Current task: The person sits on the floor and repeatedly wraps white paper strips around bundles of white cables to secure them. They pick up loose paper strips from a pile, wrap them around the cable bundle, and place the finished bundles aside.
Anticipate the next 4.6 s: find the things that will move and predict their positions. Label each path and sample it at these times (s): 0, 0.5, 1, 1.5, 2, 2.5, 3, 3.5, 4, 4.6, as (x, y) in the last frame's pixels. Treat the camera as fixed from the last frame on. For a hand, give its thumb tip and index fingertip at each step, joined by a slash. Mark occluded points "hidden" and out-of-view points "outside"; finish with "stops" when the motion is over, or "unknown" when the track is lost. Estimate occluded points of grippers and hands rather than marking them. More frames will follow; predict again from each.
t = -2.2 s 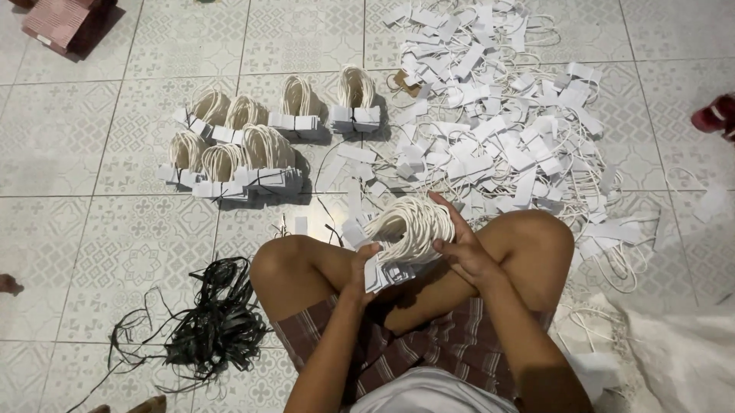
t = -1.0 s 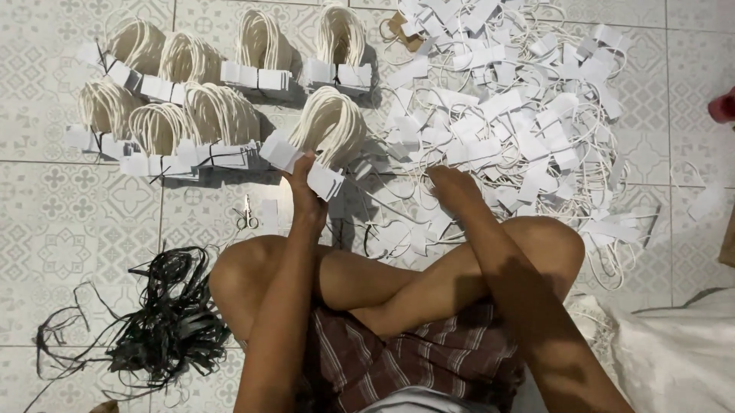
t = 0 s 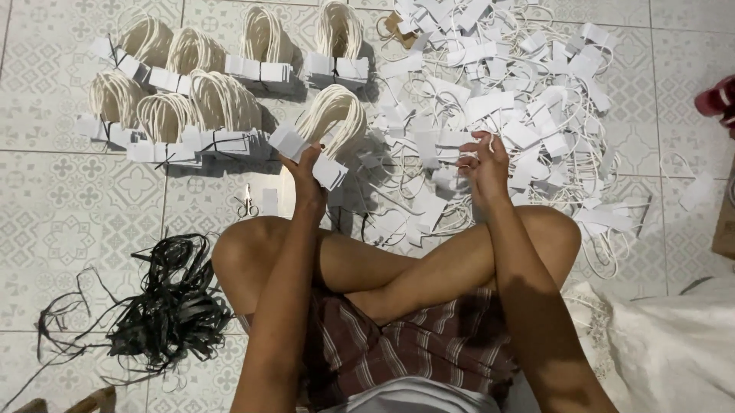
bundle of white cord loops with paper tabs: (325, 134) (324, 135) (307, 135) (308, 138) (315, 139) (357, 163) (364, 165) (364, 162) stops
single white cord loop with paper strip: (448, 147) (444, 148) (438, 141) (397, 172) (427, 152) (460, 184) (362, 174) (359, 176) hidden hidden
left hand: (318, 144)/(274, 148) (316, 147)/(277, 149) (298, 145)/(278, 155) (300, 151)/(279, 152) (309, 151)/(286, 150) (352, 173)/(314, 168) (347, 173)/(322, 172) (345, 175)/(324, 172) (361, 186)/(327, 164) (359, 178)/(328, 166)
right hand: (490, 134)/(476, 134) (463, 149)/(496, 128) (459, 137)/(459, 131) (396, 194)/(389, 175) (438, 149)/(434, 147) (445, 140)/(440, 142) (389, 136)/(397, 115) (356, 217)/(340, 179) (351, 190)/(347, 165) (350, 195)/(347, 172)

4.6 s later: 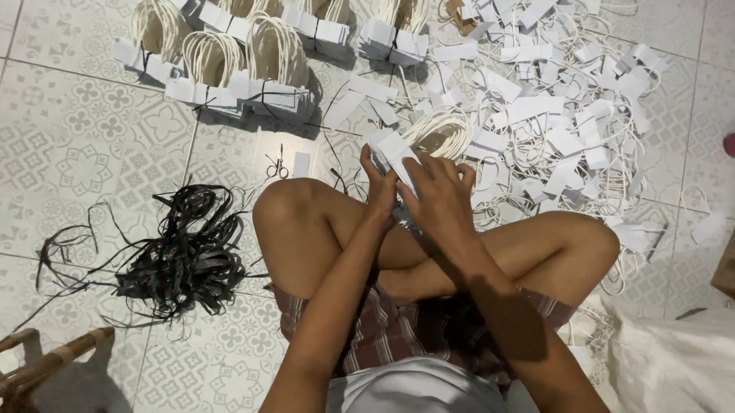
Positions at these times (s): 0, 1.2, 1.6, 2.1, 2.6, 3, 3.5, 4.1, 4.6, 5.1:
bundle of white cord loops with paper tabs: (419, 149) (417, 143) (407, 142) (414, 148) (413, 145) (411, 143) (410, 149) (441, 168) (440, 158) (450, 174)
left hand: (402, 164)/(366, 146) (394, 150)/(380, 155) (389, 150)/(388, 145) (378, 147)/(402, 148) (369, 151)/(394, 151) (371, 151)/(390, 152) (376, 155)/(399, 151) (421, 177)/(403, 147) (433, 168)/(390, 131) (445, 214)/(426, 170)
right hand: (399, 183)/(401, 159) (393, 179)/(393, 157) (401, 194)/(415, 174) (432, 196)/(467, 170) (402, 201)/(414, 175) (398, 200)/(407, 177) (430, 198)/(436, 178) (496, 137)/(477, 115) (417, 218)/(428, 170) (457, 194)/(457, 192)

